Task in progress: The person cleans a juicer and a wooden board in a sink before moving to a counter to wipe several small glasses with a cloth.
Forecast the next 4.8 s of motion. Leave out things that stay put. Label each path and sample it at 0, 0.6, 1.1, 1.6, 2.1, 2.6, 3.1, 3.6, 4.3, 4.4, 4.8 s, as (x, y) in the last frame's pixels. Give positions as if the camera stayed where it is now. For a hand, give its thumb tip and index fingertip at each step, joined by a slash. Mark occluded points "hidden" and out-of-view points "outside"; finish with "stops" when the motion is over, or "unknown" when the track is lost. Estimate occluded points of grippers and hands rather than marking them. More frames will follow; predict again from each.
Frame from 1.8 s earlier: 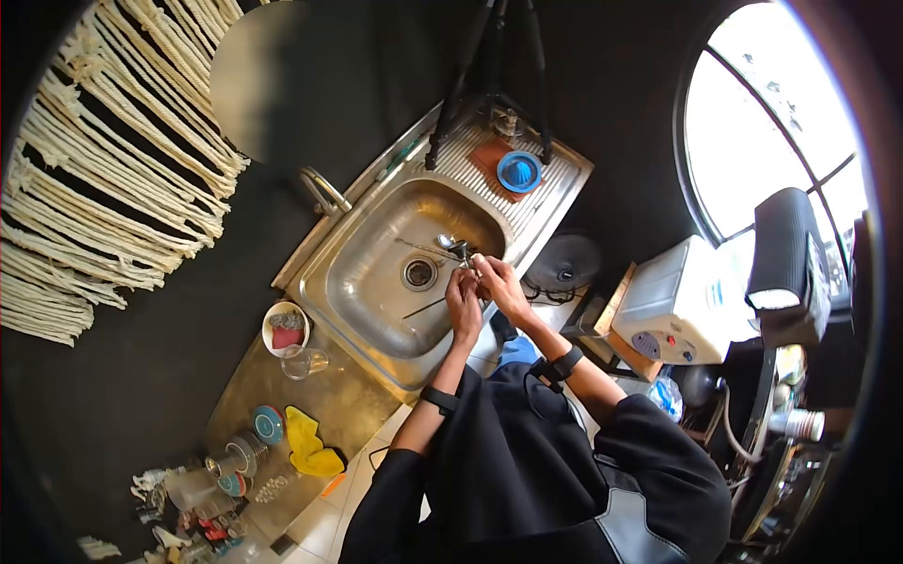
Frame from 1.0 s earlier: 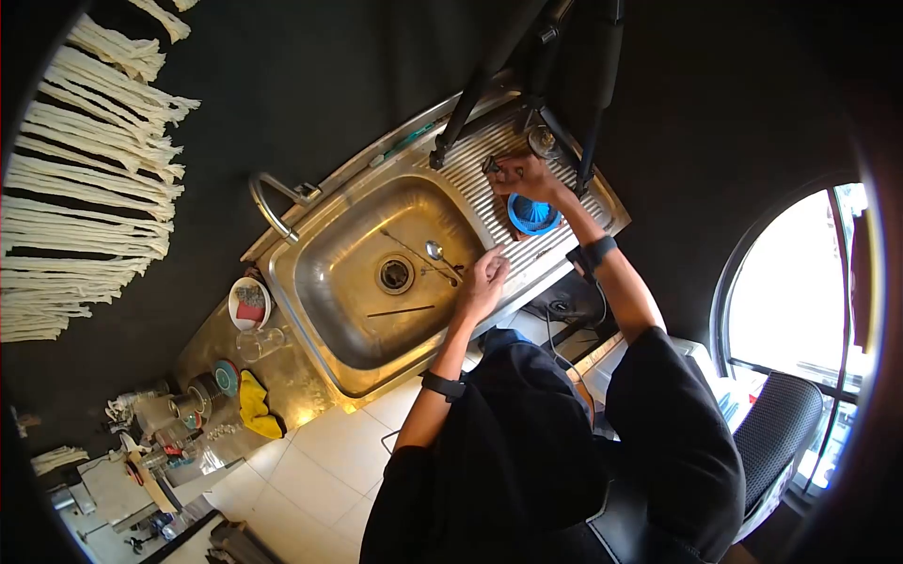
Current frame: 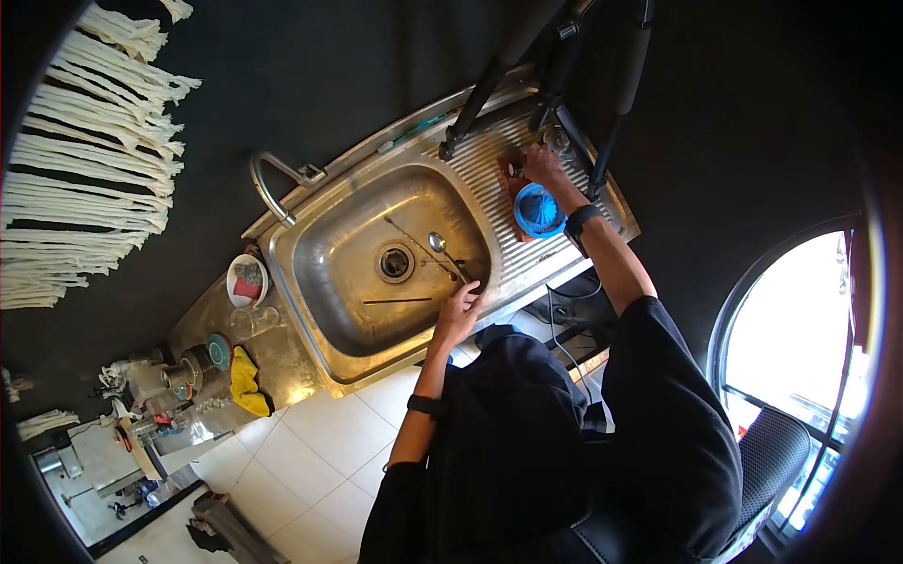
blue citrus juicer: (539, 210) (539, 210) (537, 208) (531, 211) (521, 230) (495, 248) (498, 250) (492, 251) (537, 215) stops
small metal mesh strainer: hidden hidden hidden (557, 200) (557, 200) (552, 202) (546, 211) (541, 210) hidden hidden hidden
left hand: (485, 297)/(479, 282) (492, 300)/(486, 285) (506, 287)/(501, 274) (511, 287)/(508, 273) (503, 267)/(495, 256) (480, 259)/(481, 262) (483, 260)/(483, 265) (478, 262)/(479, 265) (526, 231)/(519, 220) (529, 232)/(515, 214) (531, 226)/(522, 212)
right hand: (528, 163)/(528, 147) (528, 156)/(530, 151) (534, 212)/(563, 182) (561, 222)/(563, 224) (553, 236)/(555, 242) (569, 221)/(578, 223) (560, 224)/(564, 219) (567, 234)/(565, 226) (568, 209)/(572, 198) (569, 212)/(573, 204) (567, 220)/(570, 219)

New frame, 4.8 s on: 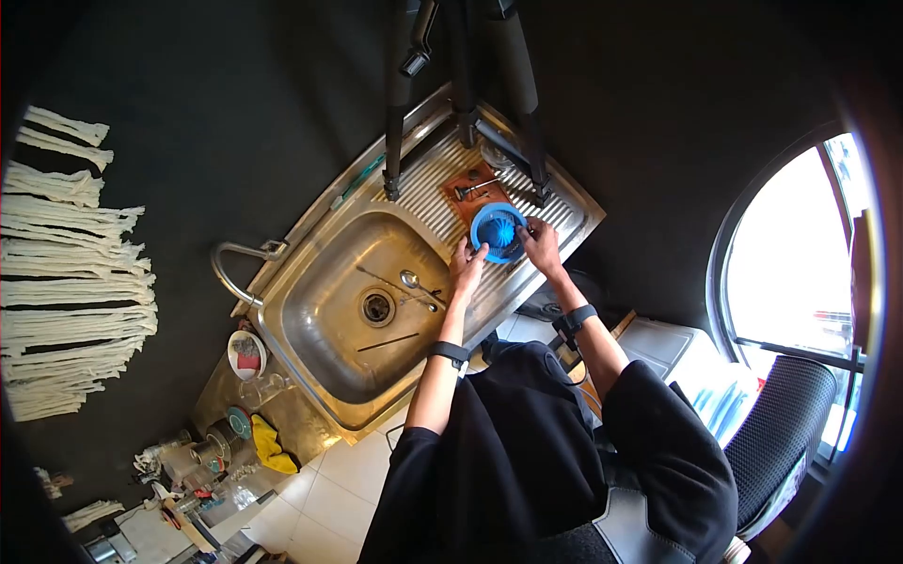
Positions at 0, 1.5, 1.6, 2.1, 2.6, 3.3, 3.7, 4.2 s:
blue citrus juicer: (498, 233) (513, 201) stops
metal spoon: (415, 283) (400, 296) (392, 331) (357, 443) hidden hidden hidden hidden
left hand: (487, 244)/(477, 232) (406, 352)/(399, 337) (383, 385)/(375, 372) (325, 549)/(316, 541) outside (252, 506)/(250, 499) (238, 493)/(230, 489) (242, 483)/(233, 475)
right hand: (521, 229)/(525, 225) (367, 351)/(368, 345) (349, 400)/(347, 396) (341, 498)/(339, 496) (287, 504)/(286, 503) (248, 493)/(246, 490) (247, 481)/(237, 473) (254, 478)/(245, 468)

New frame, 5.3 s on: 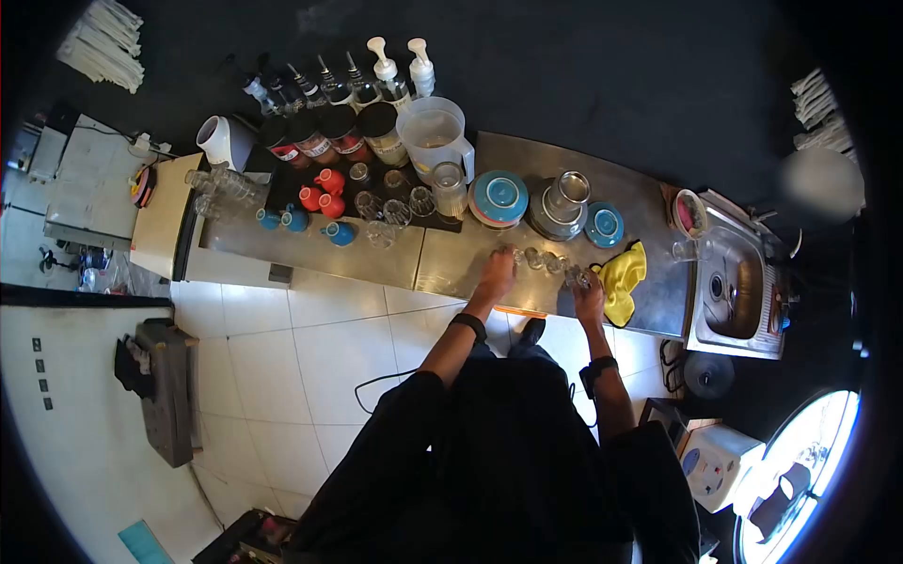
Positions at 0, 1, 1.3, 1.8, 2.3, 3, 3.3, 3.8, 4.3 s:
yellow and grey cloth: (621, 281) (621, 281) (621, 281) (621, 278) (652, 274) (652, 303) (656, 323) (696, 271) (667, 309)
clear shot glass: (577, 278) (572, 257) (589, 256) (576, 252) (596, 264) (635, 272) (640, 280) (596, 239) (649, 273)
clear shot glass: (514, 258) hidden hidden hidden (613, 254) stops
left hand: (516, 267)/(515, 251) (598, 276)/(597, 259) (615, 275)/(612, 268) (596, 235)/(603, 222) (614, 240)/(620, 244) (671, 244)/(662, 259) (684, 255)/(672, 266) (651, 216)/(643, 234) (698, 244)/(685, 261)
right hand: (578, 284)/(589, 273) (605, 253)/(587, 252) (623, 261)/(603, 263) (631, 265)/(644, 264) (679, 261)/(674, 258) (669, 298)/(656, 283) (672, 316)/(645, 284) (706, 278)/(698, 258) (690, 307)/(671, 288)

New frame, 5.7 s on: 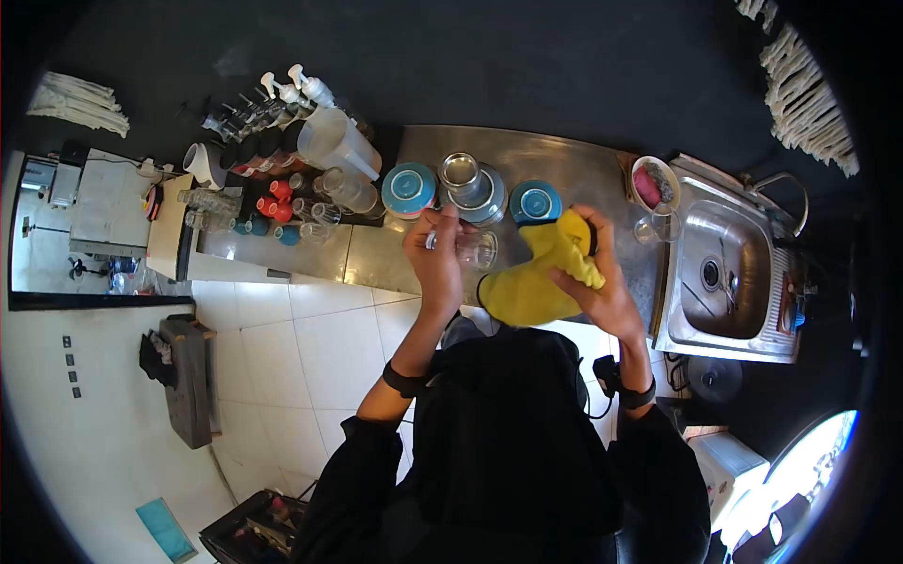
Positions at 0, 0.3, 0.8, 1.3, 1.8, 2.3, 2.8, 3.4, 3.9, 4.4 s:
yellow and grey cloth: (542, 274) (592, 238) (521, 253) (543, 257) (537, 270) (512, 284) stops
clear shot glass: (467, 247) (475, 239) (480, 246) (487, 256) (487, 226) (527, 249) (529, 233) (562, 174) (517, 144) (527, 135)
left hand: (449, 207)/(456, 233) (449, 198)/(457, 210) (476, 198)/(477, 201) (495, 217)/(482, 203) (448, 202)/(494, 205) (506, 214)/(519, 234) (511, 234)/(519, 227) (483, 229)/(492, 248) (438, 263)/(431, 256) (433, 255)/(412, 236)
right hand: (551, 283)/(572, 205) (593, 226)/(593, 214) (534, 304)/(534, 255) (540, 276)/(533, 243) (537, 279)/(548, 258) (521, 275)/(526, 254) (524, 247)/(536, 221) (558, 174)/(568, 160) (519, 152)/(519, 133) (534, 140)/(536, 141)

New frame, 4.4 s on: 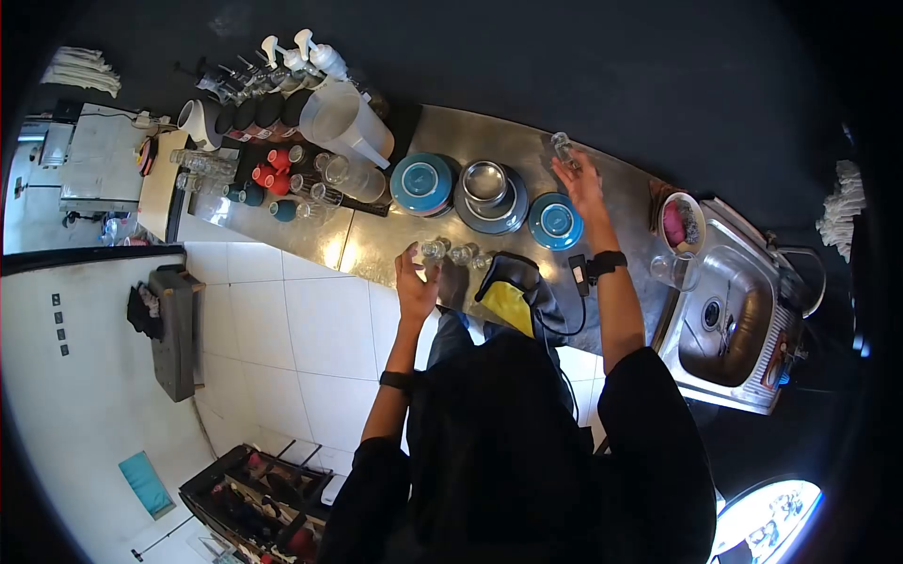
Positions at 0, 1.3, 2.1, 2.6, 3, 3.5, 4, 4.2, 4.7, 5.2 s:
yellow and grey cloth: (516, 296) (516, 296) (516, 296) (516, 296) (519, 297) (309, 265) (253, 297) (283, 266) (223, 218) (269, 234)
clear shot glass: (563, 147) (380, 229) (366, 218) (361, 217) (361, 217) hidden hidden hidden hidden hidden
clear shot glass: (433, 251) (359, 260) (362, 244) (352, 245) (361, 247) (312, 242) (238, 236) (250, 234) (239, 228) (228, 220)
left hand: (440, 265)/(419, 242) (362, 263)/(354, 247) (356, 251)/(356, 239) (331, 238)/(349, 225) (336, 236)/(357, 225) (310, 242)/(331, 219) (211, 270)/(226, 216) (228, 256)/(236, 200) (245, 251)/(244, 228) (205, 241)/(198, 208)
right hand: (570, 155)/(571, 154) (383, 238)/(386, 220) (378, 234)/(389, 212) (454, 252)/(461, 237) (520, 305)/(538, 304) (324, 306)/(336, 286) (246, 325)/(249, 283) (268, 270)/(285, 254) (220, 269)/(240, 239) (280, 236)/(277, 199)

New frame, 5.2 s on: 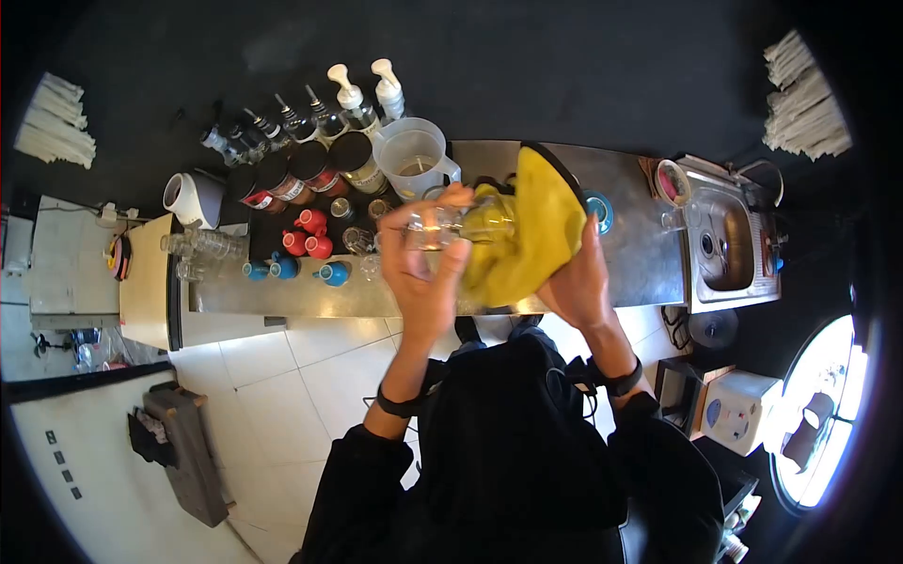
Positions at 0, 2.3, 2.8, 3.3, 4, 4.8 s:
yellow and grey cloth: (525, 228) (524, 257) (585, 220) (694, 239) (792, 310) (727, 326)
clear shot glass: (459, 226) (466, 188) (467, 210) (473, 224) (482, 245) (479, 238)
left hand: (472, 241)/(432, 208) (467, 230)/(483, 207) (476, 245)/(473, 220) (531, 266)/(527, 245) (509, 251)/(492, 221) (459, 264)/(453, 209)
right hand: (586, 212)/(525, 193) (531, 257)/(517, 242) (640, 207)/(610, 178) (559, 276)/(570, 216) (533, 236)/(545, 182) (584, 235)/(560, 216)

